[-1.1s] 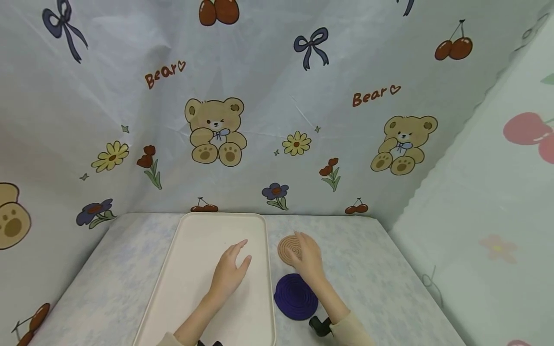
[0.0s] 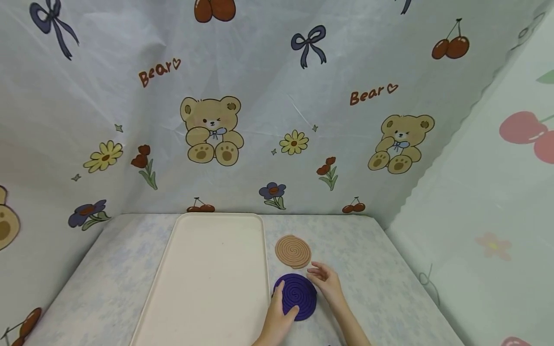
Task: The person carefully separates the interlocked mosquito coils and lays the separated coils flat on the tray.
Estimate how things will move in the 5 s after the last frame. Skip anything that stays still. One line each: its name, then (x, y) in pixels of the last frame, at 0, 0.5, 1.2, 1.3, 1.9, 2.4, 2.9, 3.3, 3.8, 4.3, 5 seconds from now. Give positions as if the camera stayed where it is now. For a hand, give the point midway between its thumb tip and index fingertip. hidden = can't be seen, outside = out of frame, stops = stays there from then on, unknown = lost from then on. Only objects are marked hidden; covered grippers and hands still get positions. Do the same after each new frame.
purple mosquito coil: (295, 296) (294, 296) (295, 287) (294, 284) (278, 265) (257, 248) (238, 240) (233, 240) (232, 241) stops
purple mosquito coil: (295, 296) (294, 296) (295, 287) (294, 284) (278, 265) (257, 248) (238, 240) (233, 240) (233, 241) (233, 242) (232, 246)
left hand: (294, 294) (298, 305) (287, 287) (283, 284) (259, 268) (240, 250) (218, 237) (214, 236) (209, 236) (208, 239) (205, 245)
right hand: (313, 270) (313, 278) (315, 276) (316, 275) (302, 259) (283, 242) (268, 235) (262, 233) (261, 236) (263, 235) (260, 241)

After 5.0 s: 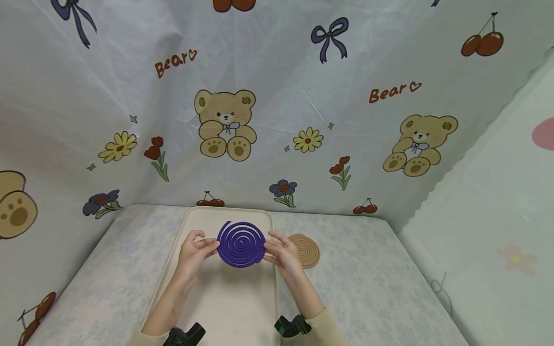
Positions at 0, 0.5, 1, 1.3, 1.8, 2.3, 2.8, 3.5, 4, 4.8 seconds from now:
purple mosquito coil: (241, 243) (239, 241) (225, 234) (217, 230) (207, 228) (207, 236) stops
purple mosquito coil: (242, 244) (243, 242) (249, 237) (253, 235) (253, 235) (253, 235) (252, 235) (248, 237) stops
left hand: (215, 241) (214, 242) (201, 236) (194, 233) (186, 233) (189, 240) (189, 241) (185, 238) (191, 234) (234, 236)
right hand: (270, 240) (269, 240) (275, 237) (277, 236) (277, 233) (277, 234) (275, 234) (269, 237) (270, 236) (294, 235)

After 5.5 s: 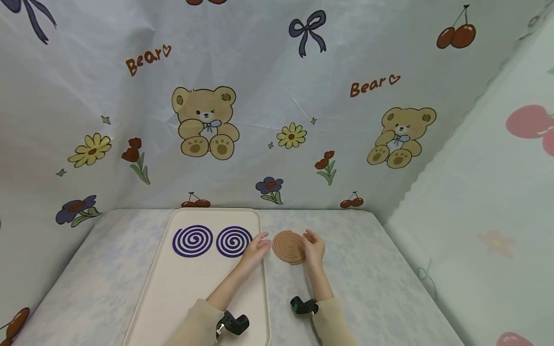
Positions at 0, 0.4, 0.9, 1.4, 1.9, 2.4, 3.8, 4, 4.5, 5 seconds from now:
tan mosquito coil: (289, 247) (290, 247) (290, 246) (290, 241) (278, 236) (254, 239) (223, 255) (223, 257) stops
tan mosquito coil: (289, 247) (290, 247) (290, 246) (290, 241) (278, 236) (254, 239) (223, 255) (223, 257) stops
left hand: (273, 239) (281, 239) (281, 240) (275, 239) (262, 235) (236, 237) (200, 250) (201, 250) (196, 253) (194, 255)
right hand: (309, 234) (310, 239) (309, 238) (310, 235) (303, 229) (280, 232) (254, 242) (253, 244) (251, 246) (250, 249)

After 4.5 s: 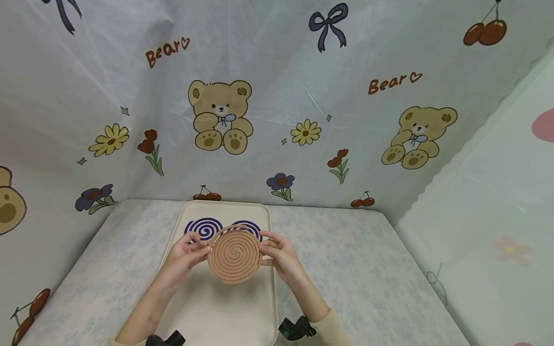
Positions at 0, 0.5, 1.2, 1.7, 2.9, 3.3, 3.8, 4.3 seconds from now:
tan mosquito coil: (235, 254) (232, 252) (230, 255) (228, 254) (194, 265) (189, 275) stops
tan mosquito coil: (235, 255) (234, 255) (232, 258) (230, 259) (246, 262) (248, 263) (246, 266) (244, 273)
left hand: (209, 246) (207, 248) (203, 250) (200, 251) (169, 263) (168, 268) (170, 267) (168, 264)
right hand: (262, 242) (261, 245) (260, 245) (259, 249) (271, 250) (273, 252) (271, 255) (268, 259)

